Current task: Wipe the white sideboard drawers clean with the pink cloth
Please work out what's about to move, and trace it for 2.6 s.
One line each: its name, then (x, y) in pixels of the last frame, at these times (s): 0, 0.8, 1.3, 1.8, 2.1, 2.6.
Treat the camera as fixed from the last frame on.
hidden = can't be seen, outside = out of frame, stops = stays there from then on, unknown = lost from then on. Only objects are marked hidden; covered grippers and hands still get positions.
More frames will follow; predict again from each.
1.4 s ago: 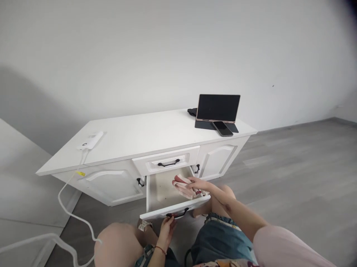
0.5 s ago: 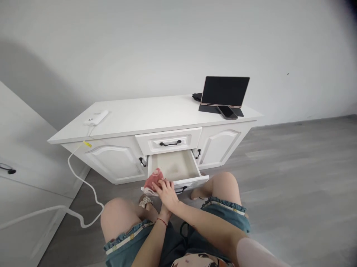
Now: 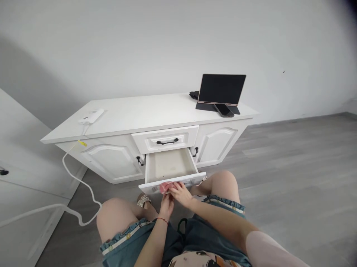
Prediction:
pink cloth: (168, 188) hidden hidden (170, 185) (193, 178) (230, 161)

